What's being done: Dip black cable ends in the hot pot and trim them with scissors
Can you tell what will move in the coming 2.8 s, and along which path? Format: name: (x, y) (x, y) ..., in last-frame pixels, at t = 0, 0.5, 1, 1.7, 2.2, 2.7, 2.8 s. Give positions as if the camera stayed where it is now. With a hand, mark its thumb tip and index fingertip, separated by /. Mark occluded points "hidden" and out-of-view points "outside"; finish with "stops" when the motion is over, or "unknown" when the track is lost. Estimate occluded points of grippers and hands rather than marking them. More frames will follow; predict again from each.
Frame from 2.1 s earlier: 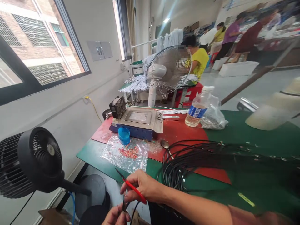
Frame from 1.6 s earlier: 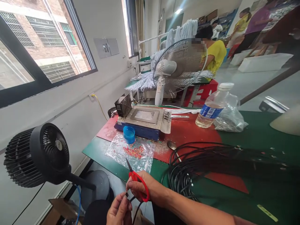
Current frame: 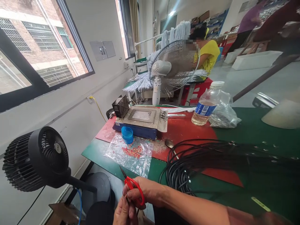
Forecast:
left hand: (124, 195)/(129, 195) (125, 197)/(133, 195) (127, 198)/(132, 195) (124, 196)/(129, 193) (123, 196)/(128, 207) (123, 196)/(131, 213) (124, 197)/(131, 212)

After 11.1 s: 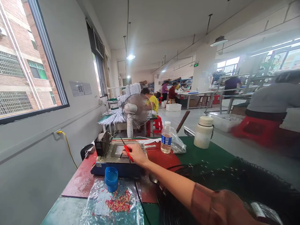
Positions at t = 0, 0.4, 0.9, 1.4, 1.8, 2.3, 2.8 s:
red-handled scissors: (127, 151) (117, 178) (122, 222) outside outside outside outside
black cable: (138, 194) (124, 216) outside outside outside outside outside
right hand: (124, 152)/(125, 154) (115, 174)/(119, 180) (121, 221)/outside outside outside outside outside

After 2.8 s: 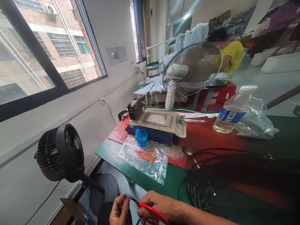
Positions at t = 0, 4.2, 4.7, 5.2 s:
red-handled scissors: (144, 207) outside (147, 190) (149, 181)
black cable: (128, 211) hidden outside hidden
black cable: hidden hidden (151, 218) (151, 211)
right hand: (138, 213)/outside outside (141, 205)/(136, 200) (141, 188)/(146, 192)

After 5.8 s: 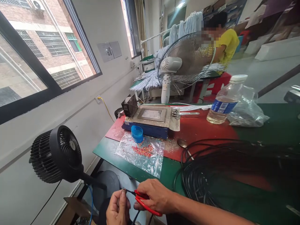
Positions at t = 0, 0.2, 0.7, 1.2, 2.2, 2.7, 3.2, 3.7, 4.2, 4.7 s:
red-handled scissors: (142, 199) (142, 198) (142, 194) (144, 192) (145, 190) (146, 193) (146, 189) (145, 188) (144, 184) (143, 183)
black cable: (136, 216) (136, 216) (139, 212) (141, 209) (142, 209) (143, 211) (142, 209) (142, 208) (143, 206) (144, 204)
left hand: (124, 191)/(126, 193) (125, 192)/(126, 194) (128, 191)/(129, 190) (134, 197)/(133, 193) (134, 196)/(138, 203) unknown
right hand: (136, 208)/(148, 201) (137, 208)/(150, 200) (135, 198)/(147, 202) (135, 194)/(145, 203) (133, 192)/(144, 205) (136, 198)/(144, 207) (134, 188)/(143, 200) (136, 192)/(144, 200) (135, 188)/(141, 194) (136, 192)/(134, 192)

